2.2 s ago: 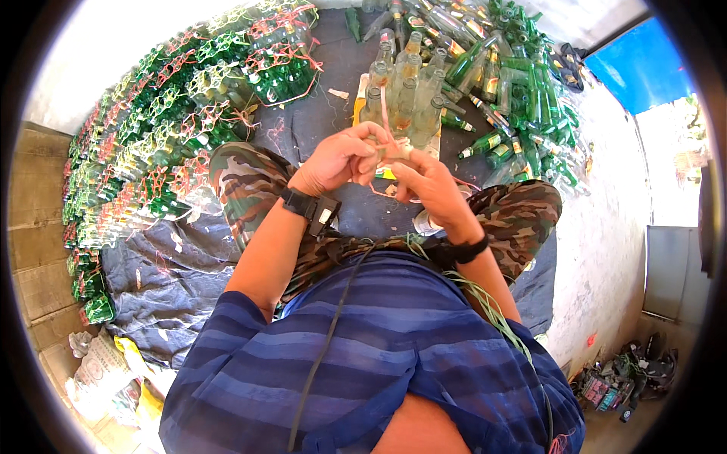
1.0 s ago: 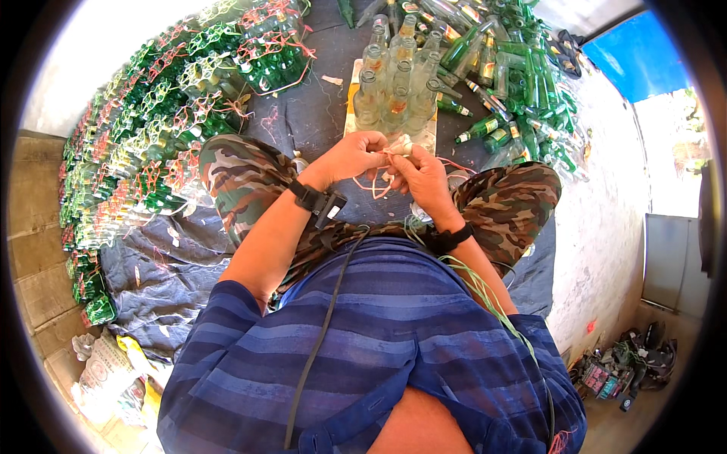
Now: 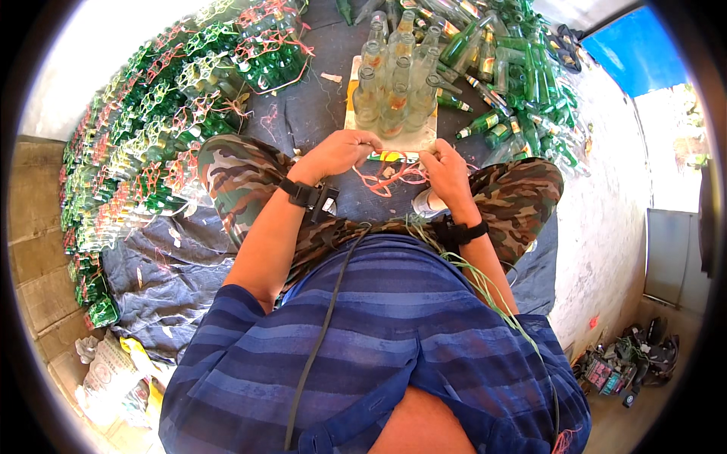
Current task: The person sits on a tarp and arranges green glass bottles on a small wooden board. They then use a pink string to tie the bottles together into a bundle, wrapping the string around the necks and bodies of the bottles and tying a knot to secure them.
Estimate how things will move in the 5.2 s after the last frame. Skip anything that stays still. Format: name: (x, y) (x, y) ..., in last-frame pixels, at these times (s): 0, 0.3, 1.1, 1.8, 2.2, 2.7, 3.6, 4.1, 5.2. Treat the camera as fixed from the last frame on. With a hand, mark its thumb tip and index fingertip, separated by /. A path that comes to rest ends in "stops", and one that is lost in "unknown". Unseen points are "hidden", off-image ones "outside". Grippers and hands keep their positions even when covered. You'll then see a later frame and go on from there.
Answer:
pink plastic string: (392, 174) (391, 135) (416, 124) (394, 167) (404, 100) (405, 24) (404, 38) (387, 164) (401, 169)
left hand: (370, 151)/(378, 151) (303, 124)/(303, 125) (386, 144)/(395, 141) (400, 152)/(402, 158) (359, 110)/(369, 106) (336, 43)/(351, 38) (362, 41)/(371, 37) (368, 65)/(372, 68) (344, 121)/(347, 118)
right hand: (426, 153)/(432, 158) (479, 142)/(479, 147) (494, 124)/(488, 122) (408, 164)/(411, 165) (468, 109)/(462, 121) (482, 40)/(481, 52) (440, 54)/(444, 59) (436, 76)/(439, 83) (426, 136)/(425, 138)

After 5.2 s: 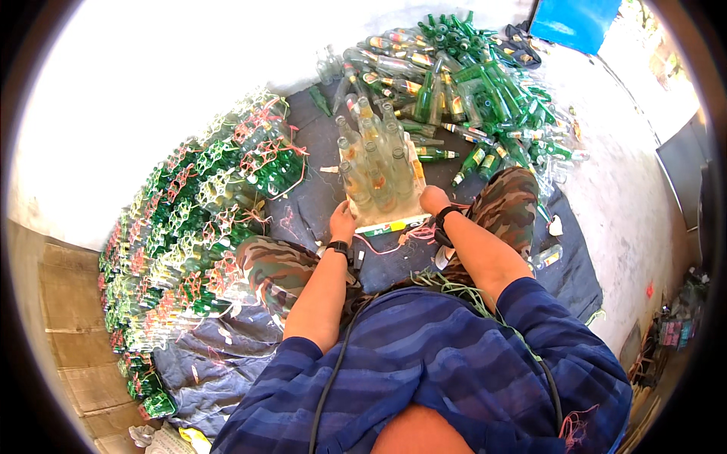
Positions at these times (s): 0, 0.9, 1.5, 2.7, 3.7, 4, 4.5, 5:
pink plastic string: (411, 234) (412, 235) (405, 239) (405, 245) (395, 239) (395, 240) (402, 238) (403, 238)
left hand: (349, 207)/(351, 204) (369, 214)/(367, 218) (387, 220)/(393, 221) (394, 228)/(397, 228) (394, 222)/(396, 223) stops
right hand: (424, 197)/(425, 198) (408, 225)/(410, 229) (399, 223)/(402, 226) (396, 226)/(399, 226) (395, 228)/(399, 220) (393, 228)/(397, 225) (403, 222)/(407, 224) (398, 218)/(406, 221)

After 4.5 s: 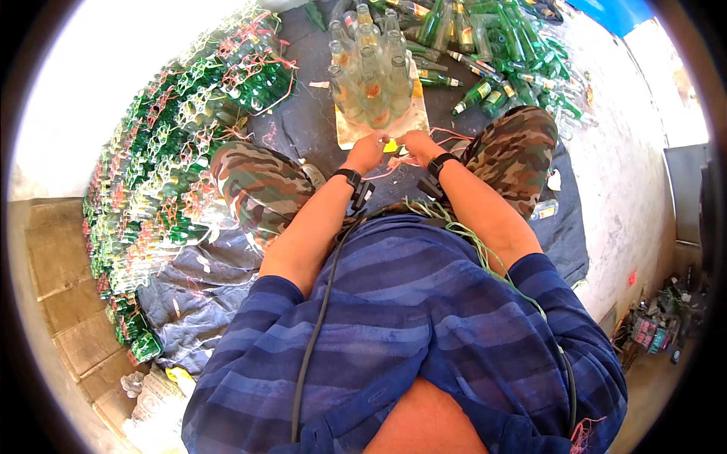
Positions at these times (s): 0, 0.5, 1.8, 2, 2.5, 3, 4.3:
right hand: (395, 142)/(400, 144) (391, 136)/(399, 140) (389, 131)/(395, 134) (396, 133)/(400, 133) (395, 133)/(397, 135) (394, 133)/(394, 136) (406, 128)/(405, 128)

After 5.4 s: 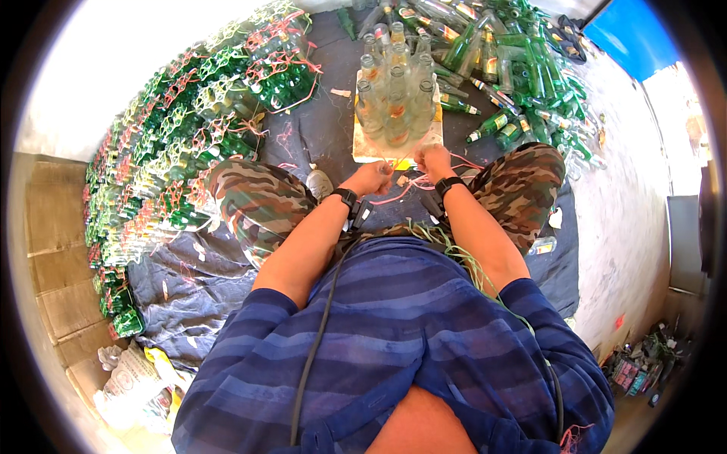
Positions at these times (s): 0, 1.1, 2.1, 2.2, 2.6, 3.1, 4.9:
pink plastic string: (407, 177) (405, 190) (416, 175) (417, 175) (420, 176) (424, 176) (404, 150)
left hand: (390, 178)/(391, 175) (411, 189)/(409, 195) (410, 207)/(413, 210) (409, 207)/(412, 209) (408, 209)/(412, 208) (422, 166)/(424, 171) (398, 152)/(395, 159)
right hand: (422, 149)/(421, 147) (413, 180)/(414, 180) (409, 148)/(413, 149) (411, 146)/(420, 148) (420, 146)/(418, 148) (423, 148)/(420, 149) (400, 155)/(400, 153)

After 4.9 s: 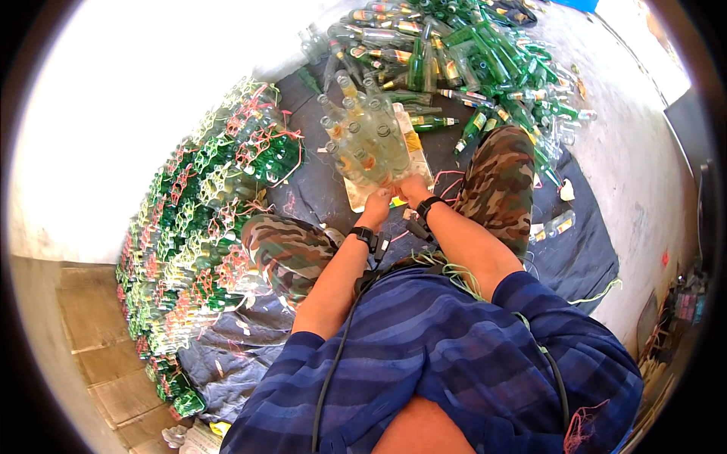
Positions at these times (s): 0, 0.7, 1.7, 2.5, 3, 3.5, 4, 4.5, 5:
pink plastic string: (394, 191) (387, 200) (385, 201) (387, 211) (394, 207) (400, 205) (402, 205) (407, 201) (409, 206)
left hand: (387, 195)/(388, 202) (382, 202)/(384, 201) (375, 205)/(375, 209) (377, 212)/(381, 213) (368, 182)/(352, 162) (371, 172)/(356, 153) (367, 167)/(360, 156) (372, 166)/(361, 154) (373, 165)/(363, 153)
right hand: (393, 196)/(394, 194) (404, 196)/(399, 191) (396, 188)/(395, 194) (381, 196)/(378, 196) (378, 183)/(388, 185) (366, 172)/(372, 170) (353, 164)/(359, 157) (351, 147)/(355, 141) (378, 154)/(387, 152)

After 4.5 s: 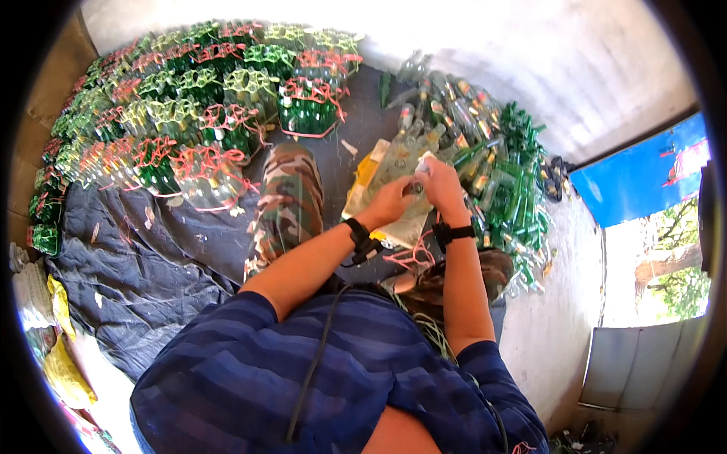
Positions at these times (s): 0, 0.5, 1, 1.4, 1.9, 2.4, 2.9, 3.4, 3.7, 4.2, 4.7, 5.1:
pink plastic string: (415, 244) (412, 249) (409, 252) (410, 252) (408, 254) (440, 206) (450, 201) (453, 191) (448, 189) (437, 181) (433, 171) (429, 154)
left hand: (415, 199)/(415, 183) (417, 199)/(417, 183) (414, 198)/(405, 190) (413, 198)/(405, 195) (412, 203)/(415, 199) (416, 200)/(413, 197) (411, 192)/(408, 191) (404, 180)/(402, 185) (397, 178)/(393, 179) (390, 171)/(387, 170) (388, 165)/(383, 164) (384, 157)/(378, 160)
right hand: (419, 173)/(425, 172) (429, 196)/(434, 201) (425, 207)/(427, 211) (422, 207)/(424, 212) (413, 209)/(415, 214) (461, 214)/(461, 215) (484, 208)/(484, 210) (483, 199)/(482, 202) (478, 197)/(476, 199) (473, 191)/(471, 192) (469, 179)/(467, 181) (460, 159)/(464, 164)

